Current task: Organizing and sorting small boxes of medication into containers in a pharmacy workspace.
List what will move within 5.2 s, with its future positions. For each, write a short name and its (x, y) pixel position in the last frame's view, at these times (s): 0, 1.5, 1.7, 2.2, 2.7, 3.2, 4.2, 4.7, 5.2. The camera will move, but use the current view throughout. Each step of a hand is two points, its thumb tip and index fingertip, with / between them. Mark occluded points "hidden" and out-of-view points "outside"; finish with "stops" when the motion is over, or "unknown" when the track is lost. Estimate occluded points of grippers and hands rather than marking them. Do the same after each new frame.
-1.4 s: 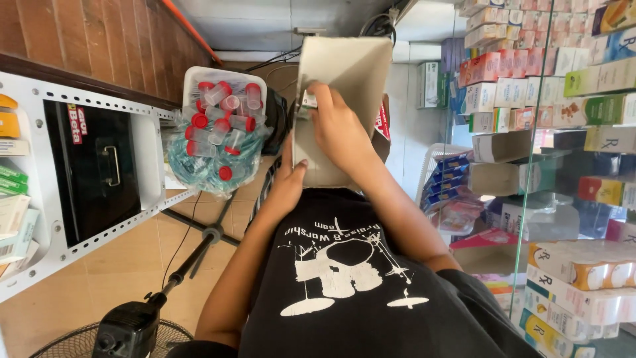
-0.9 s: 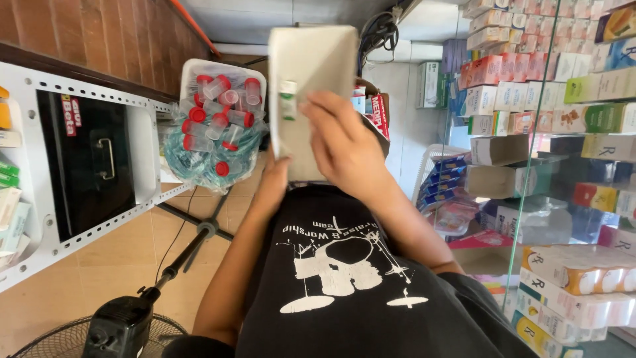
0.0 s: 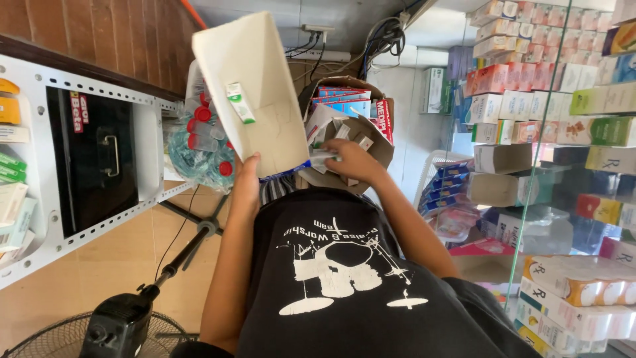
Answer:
open white cardboard display box with blue edge: (253, 97) (298, 102) (299, 103) (312, 104) (317, 104) (304, 99) (268, 97) (296, 100) (298, 100)
small white and green medicine box: (240, 103) (277, 102) (276, 103) (284, 102) (289, 101) (287, 102) (254, 103) (281, 103) (279, 105)
small white and green medicine box: (323, 156) (316, 116) (304, 119) (314, 98) (302, 100) (299, 100) (267, 99) (295, 101) (292, 102)
small white and green medicine box: hidden hidden hidden hidden hidden hidden (350, 149) (333, 150) (314, 117)
left hand: (255, 155)/(247, 141) (282, 156)/(272, 134) (283, 156)/(274, 132) (284, 154)/(275, 132) (295, 154)/(282, 132) (293, 152)/(283, 133) (268, 151)/(260, 136) (285, 153)/(277, 132) (291, 153)/(279, 133)
right hand: (327, 165)/(323, 147) (339, 128)/(344, 129) (333, 128)/(337, 131) (308, 121)/(314, 113) (308, 116)/(312, 100) (304, 120)/(317, 89) (336, 158)/(351, 144) (318, 157)/(348, 144) (314, 129)/(316, 103)

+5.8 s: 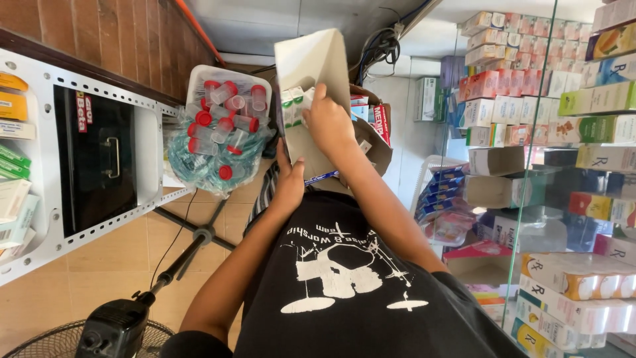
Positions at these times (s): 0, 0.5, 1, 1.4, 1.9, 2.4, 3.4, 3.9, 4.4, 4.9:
open white cardboard display box with blue edge: (313, 106) (327, 109) (325, 107) (326, 107) (310, 104) (263, 101) (257, 107) (303, 114) (306, 113) (318, 112)
small white and green medicine box: (288, 108) (299, 107) (298, 104) (297, 104) (290, 109) (258, 112) (245, 116) (279, 112) (284, 113) (292, 109)
small white and green medicine box: (298, 105) (307, 105) (307, 103) (307, 103) (303, 105) (270, 106) (257, 111) (291, 111) (296, 111) (305, 109)
small white and green medicine box: (308, 101) (319, 97) (317, 100) (318, 99) (314, 98) (281, 102) (268, 107) (303, 110) (309, 110) (316, 108)
small white and green medicine box: hidden hidden hidden hidden hidden hidden (330, 137) (317, 102) (322, 98) (326, 112)
left hand: (300, 158)/(281, 139) (307, 158)/(287, 138) (305, 158)/(285, 136) (305, 158)/(286, 135) (302, 156)/(292, 138) (271, 152)/(272, 142) (260, 160)/(250, 146) (282, 162)/(272, 140) (286, 161)/(278, 141) (288, 161)/(283, 138)
right hand: (304, 111)/(321, 97) (319, 105)/(333, 100) (323, 114)/(329, 93) (317, 113)/(327, 87) (321, 118)/(323, 103) (359, 101)/(356, 100) (327, 150)/(338, 136) (316, 109)/(318, 78) (342, 94)/(326, 82) (343, 90)/(332, 87)

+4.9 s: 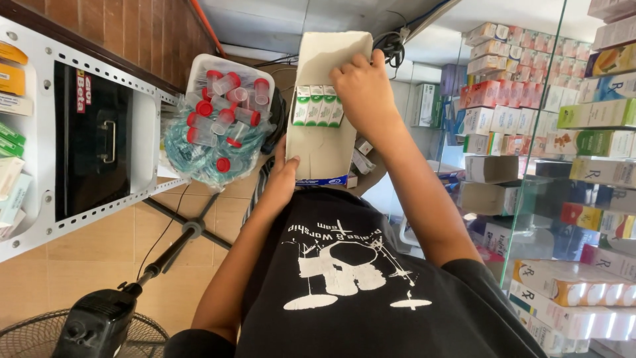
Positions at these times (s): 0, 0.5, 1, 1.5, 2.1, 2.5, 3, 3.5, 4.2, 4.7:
open white cardboard display box with blue edge: (327, 109) (258, 97) (246, 106) (268, 99) (331, 116) (332, 118) (270, 102) (219, 117) (237, 110) (266, 98)
small white and green medicine box: (301, 105) (251, 106) (236, 116) (256, 105) (306, 109) (281, 107) (251, 104) (206, 120) (224, 109) (252, 95)
small white and green medicine box: (314, 105) (263, 102) (248, 111) (269, 103) (267, 104) (266, 105) (265, 106) (224, 126) (243, 114) (270, 105)
small white and green medicine box: (326, 105) (276, 98) (260, 107) (281, 100) (281, 101) (281, 102) (281, 104) (237, 119) (255, 111) (283, 103)
small white and green medicine box: (337, 109) (289, 94) (273, 102) (294, 97) (326, 103) (348, 106) (296, 101) (251, 113) (268, 106) (295, 100)
small white and green medicine box: hidden hidden (338, 127) (353, 151) (314, 124) (306, 128) (257, 121) (216, 138) (232, 130) (255, 117)
pair of small white and green medicine boxes: hidden hidden hidden hidden hidden hidden hidden hidden (323, 143) (343, 156)
left hand: (295, 158)/(290, 134) (259, 154)/(257, 141) (245, 163)/(246, 154) (261, 155)/(260, 142) (298, 163)/(293, 141) (298, 164)/(295, 144) (261, 160)/(256, 145) (227, 178)/(223, 165) (240, 168)/(239, 158) (257, 156)/(257, 144)
right hand: (356, 89)/(345, 85) (346, 108)/(344, 103) (330, 154)/(329, 138) (356, 152)/(337, 128) (313, 129)/(305, 108) (311, 123)/(308, 106) (361, 98)/(364, 98) (318, 148)/(313, 142) (320, 148)/(333, 121) (342, 163)/(342, 132)

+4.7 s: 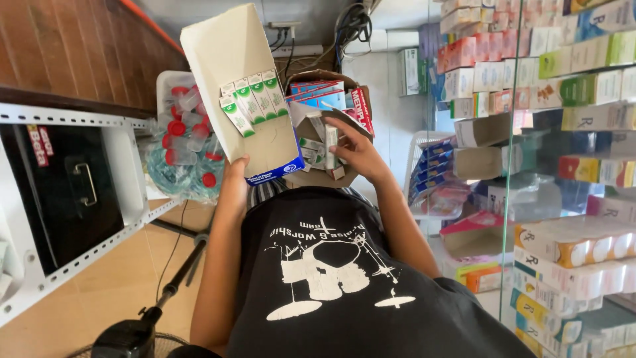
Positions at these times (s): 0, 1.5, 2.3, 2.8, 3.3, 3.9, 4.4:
open white cardboard display box with blue edge: (244, 95) (241, 98) (263, 91) (262, 85) (268, 80) (264, 83) (255, 81)
small white and green medicine box: (230, 93) (226, 96) (238, 88) (237, 88) (238, 84) stops
small white and green medicine box: (249, 101) (246, 103) (255, 94) (249, 79) (250, 73) stops
small white and green medicine box: (262, 97) (258, 99) (269, 89) (262, 70) (264, 65) stops
small white and green medicine box: (275, 93) (271, 94) (282, 80) (279, 65) (277, 59) (280, 64) (274, 62)
small white and green medicine box: (237, 116) (234, 118) (246, 112) (248, 112) (249, 108) stops
pair of small white and green medicine boxes: (331, 145) (332, 145) (293, 107) (261, 97) (264, 93) (259, 96) (265, 95)
left hand: (243, 157)/(243, 143) (242, 157)/(242, 145) (264, 152)/(247, 133) (273, 153)/(254, 133) stops
right hand: (330, 152)/(327, 120) (335, 167)/(333, 128) (294, 134)/(306, 76) (262, 115)/(275, 58) (269, 115)/(284, 57) (257, 116)/(270, 53) (267, 119)/(280, 60)

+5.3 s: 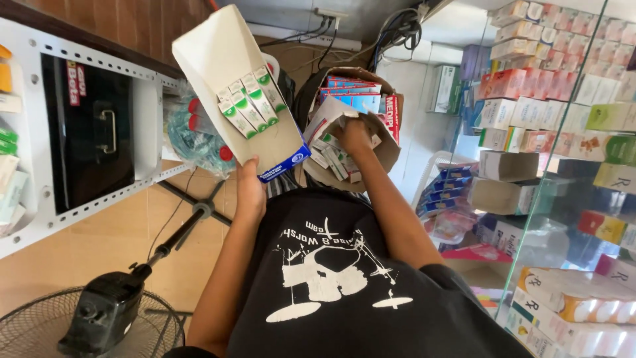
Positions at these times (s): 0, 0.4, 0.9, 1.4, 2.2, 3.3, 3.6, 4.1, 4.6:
open white cardboard display box with blue edge: (241, 94) (261, 84) (311, 96) (325, 100) (239, 84) (260, 93) (260, 93) (286, 91) (324, 102)
small white and green medicine box: (226, 97) (243, 84) (287, 82) (298, 84) (222, 84) (241, 89) (240, 88) (262, 80) (295, 85)
small white and green medicine box: (237, 89) (256, 77) (302, 80) (314, 82) (234, 75) (254, 83) (254, 82) (276, 77) (309, 84)
small white and green medicine box: (249, 83) (270, 72) (317, 78) (329, 81) (247, 68) (268, 79) (267, 77) (290, 74) (325, 83)
small white and green medicine box: (270, 89) (290, 81) (332, 91) (304, 80) (261, 64) (282, 74) (281, 73) (304, 73) hidden
small white and green medicine box: (237, 119) (254, 109) (288, 108) (296, 111) (237, 109) (249, 114) (248, 114) (265, 108) (292, 112)
pair of small white and green medicine boxes: (256, 109) (274, 100) (311, 105) (319, 108) (257, 100) (269, 107) (268, 107) (287, 102) (309, 98)
small white and green medicine box: (341, 122) (359, 143) (354, 109) (341, 110) (276, 89) (289, 100) (289, 99) (307, 99) hidden
pair of small white and green medicine boxes: hidden hidden hidden hidden hidden hidden (340, 146) (355, 153) (314, 138)
left hand: (253, 158)/(248, 144) (267, 149)/(260, 133) (292, 157)/(285, 130) (296, 161)/(288, 131) (254, 150)/(252, 134) (260, 156)/(253, 139) (260, 155)/(252, 137) (273, 152)/(263, 129) (292, 158)/(283, 129)
right hand: (333, 132)/(341, 117) (361, 146)/(357, 129) (359, 112)/(371, 80) (350, 105)/(348, 91) (346, 147)/(350, 151) (343, 163)/(332, 146) (344, 161)/(339, 138) (366, 147)/(371, 134) (308, 128)/(313, 107)

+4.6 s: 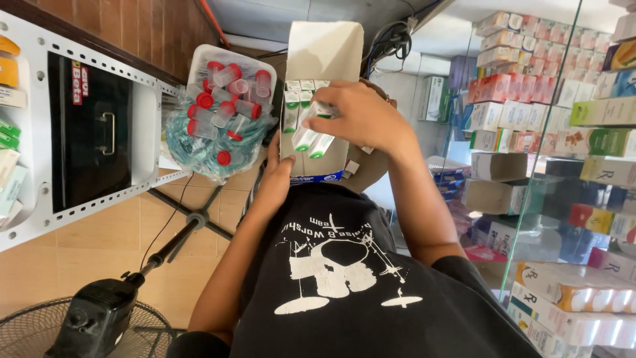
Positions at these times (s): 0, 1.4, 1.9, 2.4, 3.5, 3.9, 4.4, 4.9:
open white cardboard display box with blue edge: (321, 102) (319, 99) (248, 94) (245, 99) (237, 98) (243, 96) stops
small white and green medicine box: (293, 87) (294, 86) (232, 91) (227, 96) (220, 96) (226, 93) stops
small white and green medicine box: (307, 86) (308, 84) (243, 85) (239, 89) (232, 90) (239, 88) stops
small white and green medicine box: (322, 85) (322, 82) (256, 79) (253, 83) (244, 84) (251, 82) stops
small white and green medicine box: hidden (336, 84) (270, 75) (265, 79) (257, 79) (263, 77) stops
small white and green medicine box: (290, 112) (292, 97) (233, 102) (228, 107) (221, 108) (227, 104) stops
pair of small white and green medicine boxes: (307, 98) hidden (264, 105) (259, 110) stops
small white and green medicine box: hidden hidden (282, 101) (277, 105) stops
pair of small white and green medicine boxes: (315, 132) (298, 124) (250, 124) (246, 128) stops
small white and green medicine box: hidden hidden hidden hidden (321, 151) (332, 138) stops
left hand: (290, 157)/(282, 129) (293, 158)/(287, 132) (256, 157)/(250, 140) (251, 162)/(242, 144) (246, 160)/(243, 146) (250, 158)/(241, 142) stops
right hand: (309, 122)/(313, 103) (318, 117)/(300, 106) (360, 140)/(355, 140) (332, 155)/(330, 144) (319, 167)/(320, 145) (334, 149)/(338, 130) (338, 147)/(337, 123) (337, 146)/(335, 121)

